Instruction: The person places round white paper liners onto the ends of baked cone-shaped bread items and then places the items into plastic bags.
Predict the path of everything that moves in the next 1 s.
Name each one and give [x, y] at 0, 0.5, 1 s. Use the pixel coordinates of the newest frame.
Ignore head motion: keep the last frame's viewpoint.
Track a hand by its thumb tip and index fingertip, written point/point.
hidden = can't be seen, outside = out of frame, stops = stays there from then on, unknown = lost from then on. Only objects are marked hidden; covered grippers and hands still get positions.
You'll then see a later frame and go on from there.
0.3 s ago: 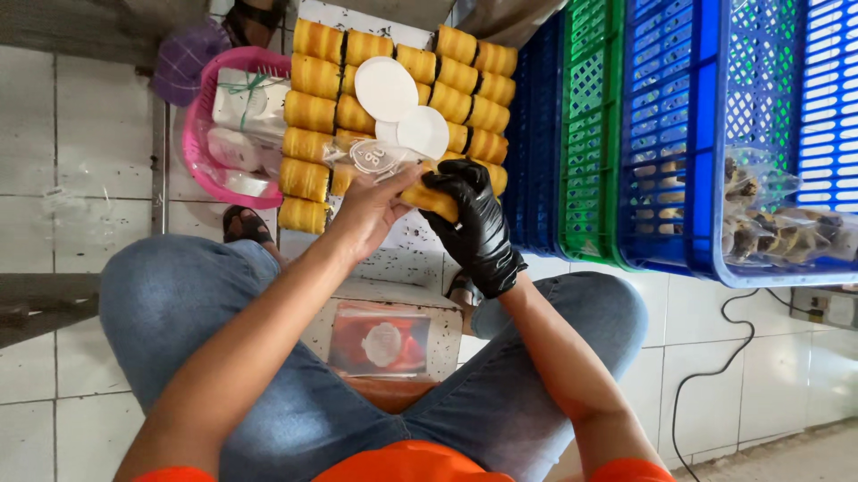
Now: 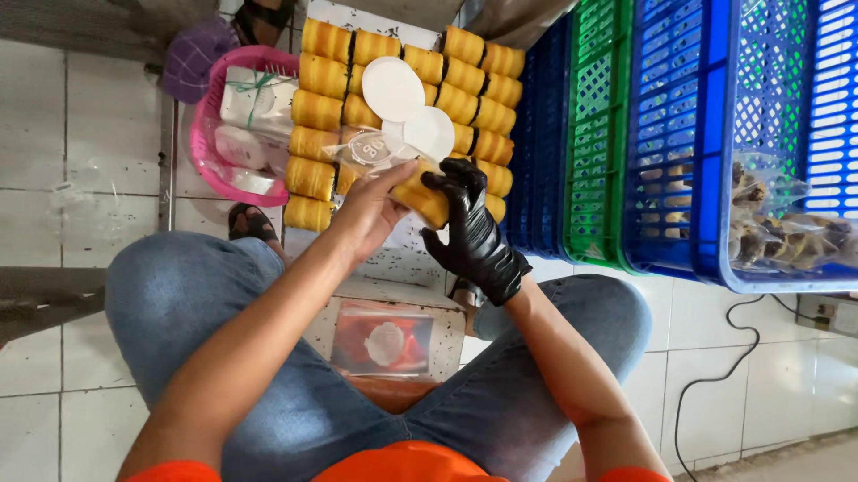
yellow baked bread roll: [422, 195] [424, 175] [413, 183]
left hand: [416, 163]/[417, 165] [421, 174]/[439, 185] [400, 164]/[411, 173]
right hand: [424, 226]/[429, 175] [429, 203]/[429, 177] [424, 199]/[426, 194]

